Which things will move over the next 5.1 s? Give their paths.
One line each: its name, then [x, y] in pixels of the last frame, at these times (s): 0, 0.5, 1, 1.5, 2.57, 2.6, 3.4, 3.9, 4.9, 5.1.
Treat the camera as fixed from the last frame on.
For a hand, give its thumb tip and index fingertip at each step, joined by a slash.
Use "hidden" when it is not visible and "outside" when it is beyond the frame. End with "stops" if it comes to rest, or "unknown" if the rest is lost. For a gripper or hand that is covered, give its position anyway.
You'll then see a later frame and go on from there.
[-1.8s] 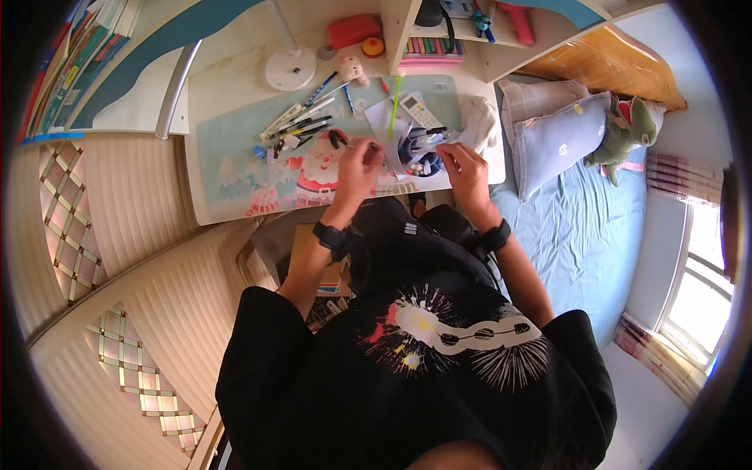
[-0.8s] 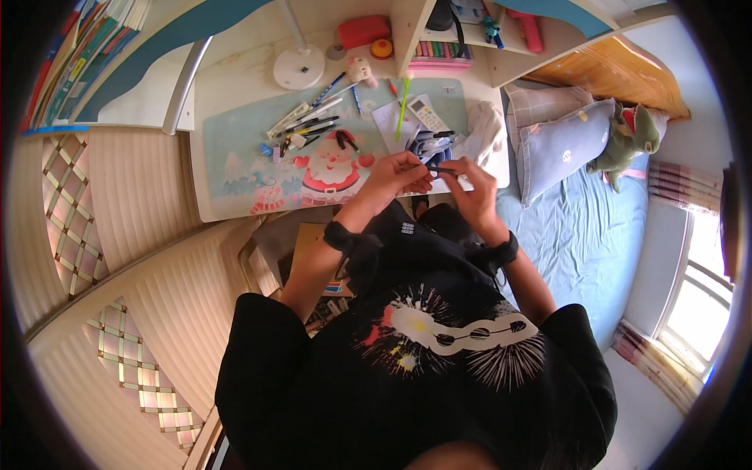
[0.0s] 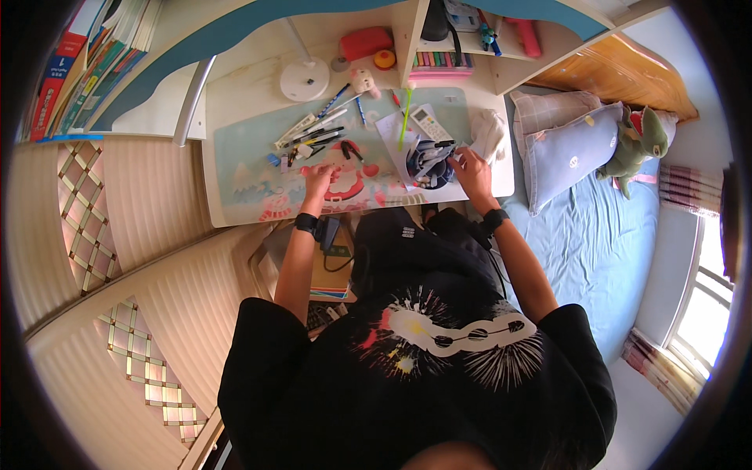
slim dark pen: [355, 150] [391, 163] [429, 179] [457, 166] hidden hidden hidden hidden hidden hidden
short black marker: [345, 150] hidden hidden hidden [404, 147] [395, 143] hidden hidden [331, 176] [331, 176]
yellow and white pen: [309, 154] [309, 154] [309, 154] [309, 154] [309, 154] [309, 154] [309, 154] [368, 145] [491, 136] [454, 138]
left hand: [334, 164]/[335, 166] [353, 159]/[358, 150] [425, 189]/[423, 178] [365, 181]/[366, 171] [401, 156]/[396, 145] [392, 150]/[386, 140] [346, 150]/[342, 144] [338, 131]/[339, 122] [402, 179]/[406, 179] [387, 179]/[392, 182]
right hand: [452, 160]/[457, 158] [475, 170]/[477, 170] [433, 187]/[433, 179] [469, 166]/[471, 163] [443, 163]/[443, 147] [447, 163]/[447, 147] [498, 168]/[495, 159] [502, 172]/[498, 162] [504, 147]/[503, 134] [475, 138]/[472, 126]

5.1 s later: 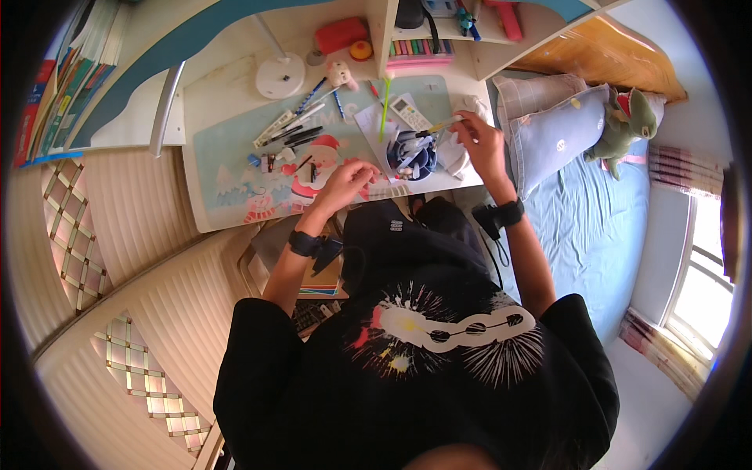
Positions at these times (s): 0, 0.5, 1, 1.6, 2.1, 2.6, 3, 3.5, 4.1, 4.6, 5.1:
yellow and white pen: [438, 127] [418, 133] hidden hidden hidden hidden hidden hidden hidden hidden hidden
black and gray pen: [302, 141] [302, 141] [302, 141] [337, 137] [375, 133] [485, 132] [454, 154] hidden hidden hidden hidden
left hand: [370, 172]/[375, 175] [335, 167]/[342, 169] [315, 162]/[318, 164] [311, 141]/[312, 134] [380, 143]/[377, 135] [382, 154]/[381, 153] [383, 156]/[383, 157] [300, 160]/[298, 158] [316, 145]/[316, 140] [373, 131]/[370, 123] [394, 144]/[391, 139]
right hand: [459, 127]/[456, 114] [424, 134]/[422, 127] [415, 131]/[414, 126] [473, 146]/[472, 136] [424, 166]/[423, 154] [470, 158]/[474, 147] [439, 160]/[439, 153] [442, 164]/[437, 154] [475, 178]/[473, 170] [443, 170]/[438, 162] [458, 173]/[455, 167]

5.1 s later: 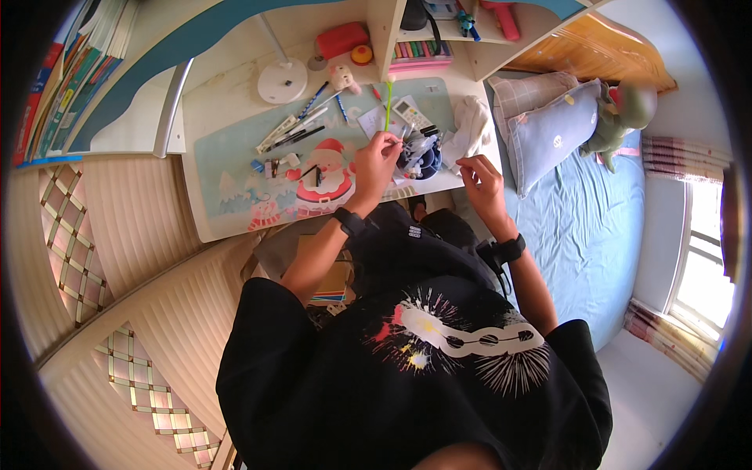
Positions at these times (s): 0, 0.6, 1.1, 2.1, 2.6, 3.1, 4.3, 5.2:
clear plastic ruler: hidden hidden hidden hidden hidden hidden [430, 178] [419, 152]
left hand: [399, 145]/[396, 140] [415, 150]/[416, 141] [338, 148]/[339, 141] [357, 186]/[364, 178] [383, 162]/[383, 153] [409, 156]/[410, 150] [416, 188]/[419, 172] [326, 189]/[326, 187]

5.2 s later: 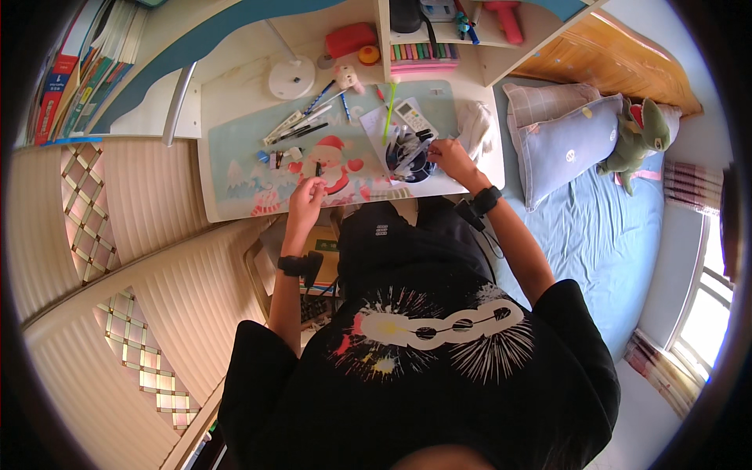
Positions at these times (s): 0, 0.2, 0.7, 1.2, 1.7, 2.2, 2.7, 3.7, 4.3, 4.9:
short black marker: [318, 169] [318, 169] [318, 169] [318, 169] [318, 169] [318, 169] [318, 169] [318, 169] [318, 169] [351, 152]
clear plastic ruler: [414, 154] [413, 154] [412, 153] [412, 153] [406, 152] [397, 166] [414, 155] [406, 153] [410, 153] [414, 154]
left hand: [321, 183]/[322, 181] [321, 183]/[322, 182] [323, 187]/[324, 185] [431, 182]/[420, 185] [418, 163]/[406, 168] [387, 168]/[380, 173] [416, 191]/[408, 191] [402, 147]/[397, 144] [303, 169]/[296, 167] [348, 162]/[341, 157]
right hand: [429, 157]/[431, 155] [430, 155]/[431, 152] [442, 153]/[439, 149] [448, 162]/[447, 159] [439, 164]/[437, 158] [432, 162]/[430, 149] [440, 175]/[440, 168] [429, 155]/[420, 146] [430, 161]/[422, 151] [460, 165]/[454, 157]

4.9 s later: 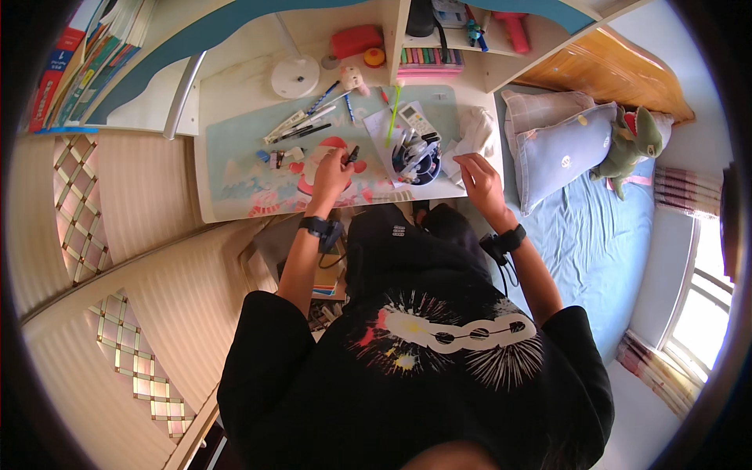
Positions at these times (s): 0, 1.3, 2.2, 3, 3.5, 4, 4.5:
short black marker: [353, 155] [333, 165] stops
left hand: [348, 165]/[341, 160] [408, 172]/[406, 173] [357, 168]/[361, 170] [359, 172]/[362, 174] [355, 174]/[358, 176] [364, 173]/[367, 176] [367, 180]/[369, 183]
right hand: [463, 168]/[458, 160] [452, 179]/[450, 168] [429, 179]/[424, 166] [434, 171]/[429, 159] [440, 174]/[433, 156] [437, 171]/[433, 167] [431, 170]/[430, 171]

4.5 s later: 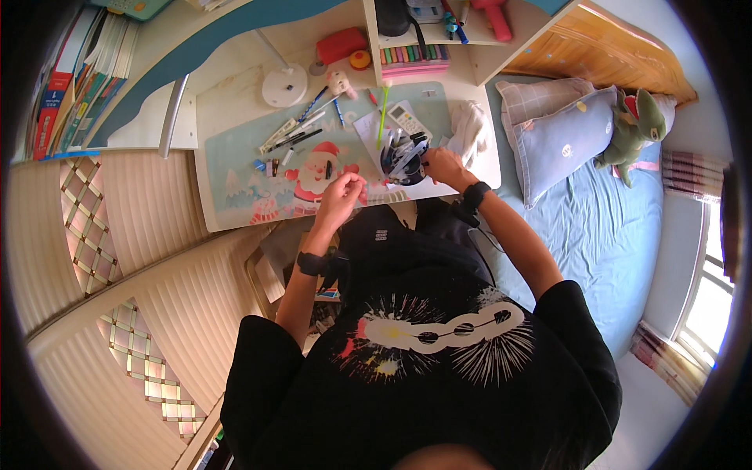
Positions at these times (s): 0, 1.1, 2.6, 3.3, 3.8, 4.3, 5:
left hand: [360, 182]/[362, 184] [421, 176]/[417, 180] [418, 179]/[412, 177] [426, 180]/[420, 168] [419, 168]/[418, 156] [417, 160]/[414, 156] [414, 169]/[411, 163]
right hand: [427, 169]/[426, 170] [418, 165]/[420, 158] stops

